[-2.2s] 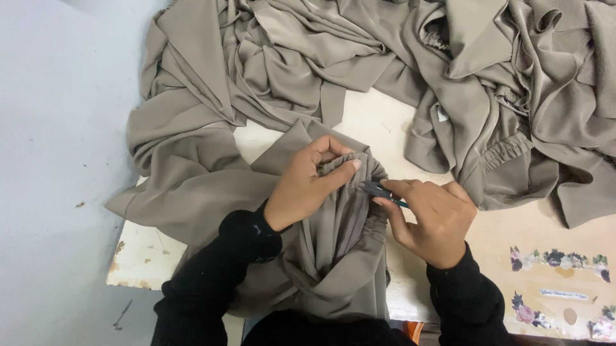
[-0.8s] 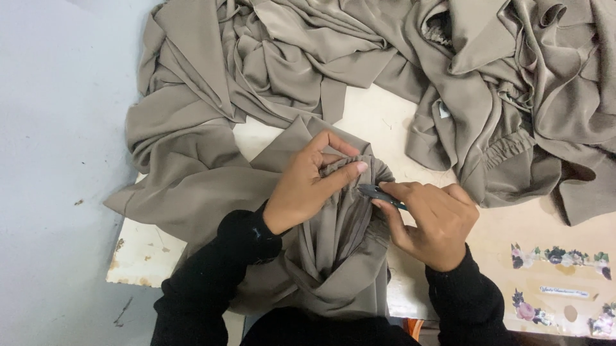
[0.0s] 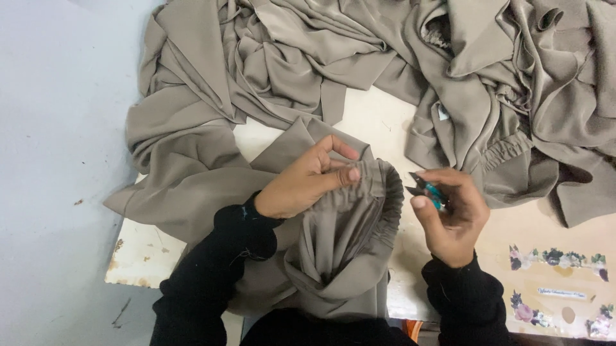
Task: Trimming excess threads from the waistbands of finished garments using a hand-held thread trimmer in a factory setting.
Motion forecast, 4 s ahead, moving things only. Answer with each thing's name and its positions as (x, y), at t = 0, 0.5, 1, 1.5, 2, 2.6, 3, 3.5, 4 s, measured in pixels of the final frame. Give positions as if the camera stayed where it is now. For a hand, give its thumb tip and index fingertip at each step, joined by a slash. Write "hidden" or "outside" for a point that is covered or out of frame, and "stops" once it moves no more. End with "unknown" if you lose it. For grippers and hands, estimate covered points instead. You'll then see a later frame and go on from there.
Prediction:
black and teal thread snips: (429, 192) (484, 189) (414, 231) (412, 240) (396, 227) (401, 231) (406, 247) (370, 233) (408, 194)
left hand: (356, 170)/(354, 161) (358, 185)/(359, 166) (352, 171)/(351, 158) (346, 164)/(350, 152) (380, 179)/(384, 157) (368, 162)/(373, 142) (377, 179)/(387, 158) (372, 170)/(382, 150) (361, 163)/(373, 142)
right hand: (414, 194)/(422, 178) (458, 178)/(454, 181) (367, 237)/(378, 214) (381, 256)/(380, 207) (376, 203)/(379, 203) (373, 222)/(388, 187) (395, 241)/(386, 239) (378, 206)/(380, 204) (399, 197)/(412, 184)

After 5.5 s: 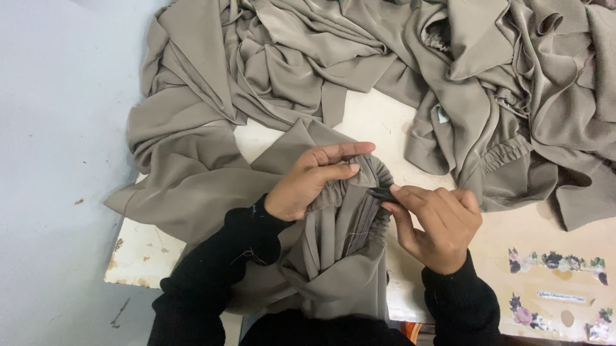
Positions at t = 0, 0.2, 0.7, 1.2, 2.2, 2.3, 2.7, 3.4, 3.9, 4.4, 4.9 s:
black and teal thread snips: (387, 195) (388, 194) (386, 195) (384, 195) (451, 206) (407, 211) (434, 193) (381, 233) (467, 211) (532, 186) (448, 183)
left hand: (355, 165)/(367, 145) (354, 163)/(365, 143) (356, 166)/(369, 145) (354, 169)/(368, 150) (352, 160)/(356, 141) (351, 160)/(357, 144) (358, 170)/(362, 152) (356, 158)/(356, 142) (350, 151)/(353, 130) (348, 148)/(353, 128) (348, 154)/(354, 137)
right hand: (386, 196)/(390, 189) (390, 195)/(395, 187) (387, 195)/(391, 186) (393, 191)/(393, 187) (410, 195)/(431, 187) (361, 214)/(401, 167) (412, 186)/(413, 166) (361, 239)/(370, 215) (458, 191)/(442, 195) (521, 184)/(528, 164) (449, 186)/(452, 158)

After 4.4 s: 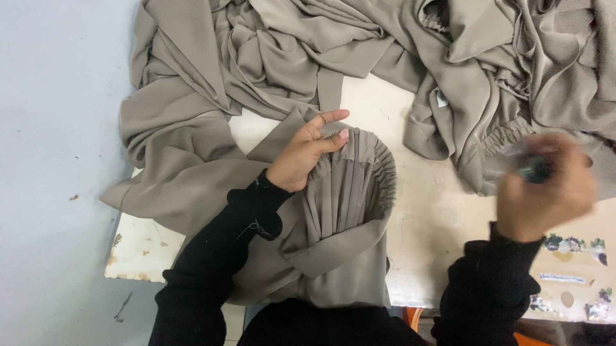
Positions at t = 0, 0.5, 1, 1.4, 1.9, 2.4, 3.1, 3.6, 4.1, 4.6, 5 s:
black and teal thread snips: (534, 167) (448, 167) (441, 175) (448, 181) (498, 164) (455, 158) (418, 174) (403, 209) (526, 182) (385, 180) (450, 160)
taupe trousers with elastic waistband: (337, 228) (343, 230) (348, 239) (348, 232) (349, 234) (348, 234) (347, 235) (347, 235) (344, 230) stops
left hand: (346, 135)/(350, 114) (346, 141)/(352, 123) (340, 176)/(343, 168) (360, 162)/(370, 152) (345, 175)/(363, 152) (344, 166)/(359, 152) (355, 156)/(363, 152) (357, 162)/(363, 141) (344, 148)/(351, 117) (348, 139)/(353, 123) (349, 144)/(358, 123)
right hand: (523, 166)/(530, 145) (449, 171)/(452, 142) (409, 171)/(418, 158) (418, 154)/(424, 150) (481, 141)/(469, 145) (423, 155)/(454, 139) (401, 171)/(414, 170) (383, 189)/(378, 193) (507, 182)/(508, 160) (368, 165)/(360, 165) (430, 155)/(421, 143)

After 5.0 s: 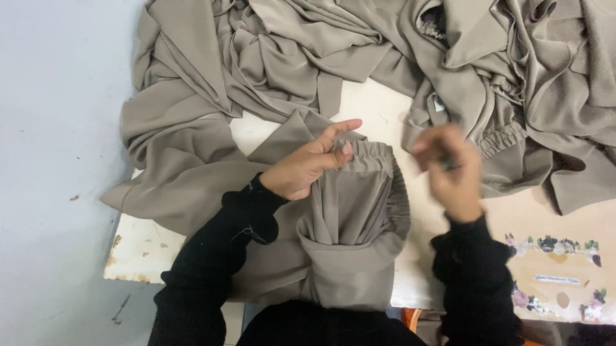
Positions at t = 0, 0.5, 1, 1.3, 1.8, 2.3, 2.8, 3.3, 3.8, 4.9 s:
black and teal thread snips: (448, 161) (415, 175) (397, 206) (400, 218) (382, 232) (378, 233) (379, 230) (419, 206) (505, 177) (407, 210)
taupe trousers with elastic waistband: (345, 231) (347, 235) (344, 234) (347, 237) (348, 254) (345, 251) stops
left hand: (349, 145)/(358, 126) (366, 185)/(367, 154) (322, 174)/(313, 183) (321, 175)/(319, 175) (393, 225)/(393, 205) (359, 188)/(371, 172) (354, 233)/(362, 186) (378, 235)/(384, 184) (372, 190)/(379, 192) (378, 193)/(365, 201)
right hand: (428, 157)/(419, 145) (392, 172)/(399, 162) (438, 184)/(417, 193) (424, 191)/(412, 201) (397, 223)/(401, 246) (406, 224)/(402, 243) (404, 219)/(403, 235) (404, 188)/(428, 183) (475, 172)/(459, 187) (397, 212)/(419, 202)

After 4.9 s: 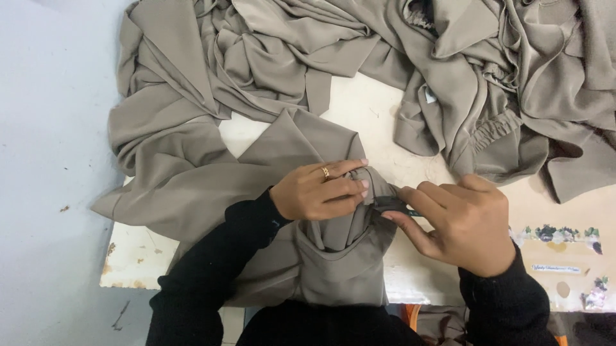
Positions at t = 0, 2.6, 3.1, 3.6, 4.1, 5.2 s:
black and teal thread snips: (395, 207) hidden (391, 151) (378, 149) (366, 143) (369, 165)
taupe trousers with elastic waistband: (337, 248) (313, 169) (321, 213) (327, 218) (322, 218) (325, 213)
left hand: (365, 190)/(352, 199) (189, 14)/(179, 2) (270, 134)/(276, 114) (339, 165)/(350, 175) (347, 180)/(356, 179) (275, 125)/(310, 132)
right hand: (385, 209)/(407, 198) (465, 4)/(461, 25) (373, 158)/(380, 142) (356, 153)/(361, 138) (365, 151)/(366, 140) (352, 171)/(359, 158)

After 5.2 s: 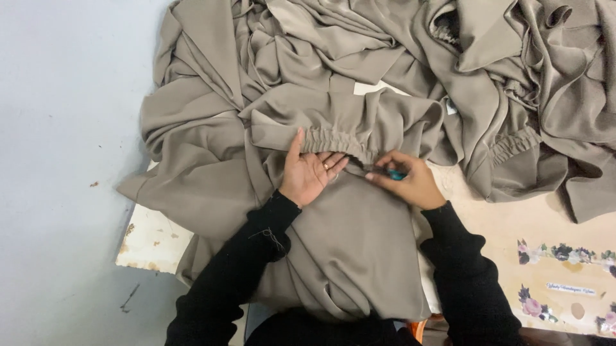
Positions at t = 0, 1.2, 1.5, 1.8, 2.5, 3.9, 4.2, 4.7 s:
black and teal thread snips: (388, 173) (383, 151) (384, 174) (399, 157) (374, 157) (417, 160) (425, 158) (429, 155)
left hand: (302, 126)/(333, 137) (354, 172)/(352, 158) (352, 165)/(347, 146) (351, 167)/(345, 145) (356, 168)/(346, 143) (319, 137)/(305, 158) (346, 152)/(343, 108) (346, 157)/(353, 157)
right hand: (371, 178)/(379, 166) (382, 143)/(386, 142) (355, 181)/(363, 177) (383, 162)/(390, 140) (369, 161)/(372, 152) (395, 153)/(394, 142) (403, 157)/(396, 150) (404, 151)/(395, 149)

